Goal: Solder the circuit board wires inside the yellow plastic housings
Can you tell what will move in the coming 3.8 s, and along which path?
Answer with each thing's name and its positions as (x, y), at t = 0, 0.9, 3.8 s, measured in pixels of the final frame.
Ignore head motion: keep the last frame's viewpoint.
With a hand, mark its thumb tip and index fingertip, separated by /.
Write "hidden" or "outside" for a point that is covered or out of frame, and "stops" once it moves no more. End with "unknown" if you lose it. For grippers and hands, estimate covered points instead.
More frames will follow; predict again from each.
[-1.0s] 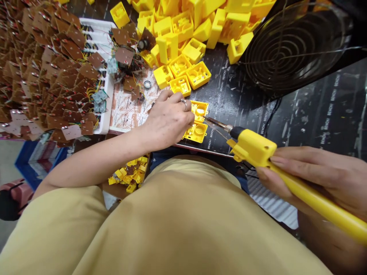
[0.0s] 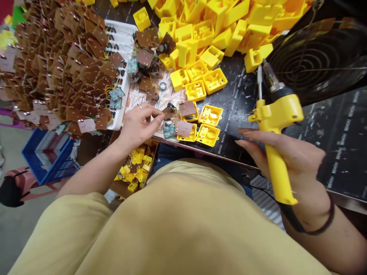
yellow soldering gun: (275, 130) (236, 129) (305, 98)
yellow plastic housing: (208, 135) (206, 133) (200, 145)
yellow plastic housing: (190, 113) (194, 112) (184, 117)
left hand: (162, 118)/(164, 120) (191, 123)/(189, 124) (192, 89)/(193, 87)
right hand: (238, 143)/(240, 137) (212, 143)/(213, 135) (243, 113)/(275, 67)

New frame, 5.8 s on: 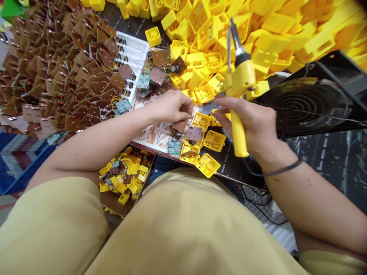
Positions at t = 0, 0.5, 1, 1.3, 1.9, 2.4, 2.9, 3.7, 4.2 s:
yellow soldering gun: (239, 93) (245, 123) (250, 151) (251, 153) hidden hidden (277, 119) (221, 102) (220, 107)
yellow plastic housing: (218, 118) (226, 117) stops
brown circuit board with wires: hidden (157, 99) (158, 99) (157, 99) (157, 99) (163, 103) (169, 108) (156, 101) (158, 100)
left hand: (188, 117)/(189, 117) (190, 115)/(192, 115) (191, 115)/(192, 117) (192, 115)/(192, 118) (192, 116)/(193, 118) (178, 118)/(180, 120) (182, 107)/(183, 109) (191, 116)/(194, 115) (194, 122)/(195, 122)

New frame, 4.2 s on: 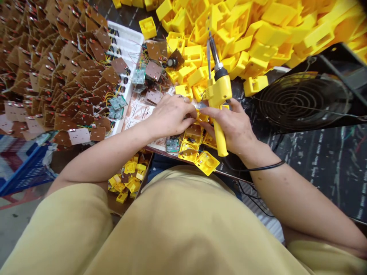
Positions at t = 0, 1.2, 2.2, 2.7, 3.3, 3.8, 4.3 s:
yellow soldering gun: (218, 103) (285, 150) (270, 155) (263, 157) (272, 109) (247, 102) (249, 104)
left hand: (191, 119)/(192, 119) (188, 118)/(189, 119) (189, 118)/(190, 119) (189, 118)/(190, 118) (191, 118)/(192, 119) (150, 88)/(154, 91) (155, 98)/(152, 101)
right hand: (202, 121)/(199, 111) (272, 158)/(297, 131) unknown

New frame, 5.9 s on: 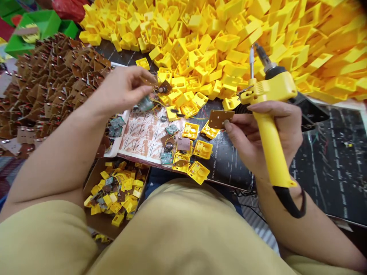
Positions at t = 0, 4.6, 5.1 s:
yellow soldering gun: (268, 111) hidden (273, 160)

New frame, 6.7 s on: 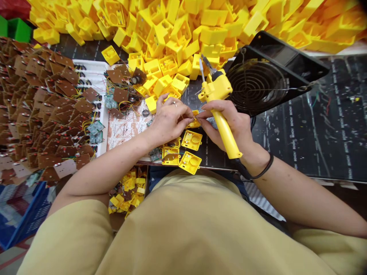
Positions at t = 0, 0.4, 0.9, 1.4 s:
yellow soldering gun: (218, 105) (210, 99) (253, 120) (257, 153)
right hand: (200, 120)/(201, 110) (194, 126)/(193, 109) (225, 134)/(225, 129) (241, 159)/(244, 147)

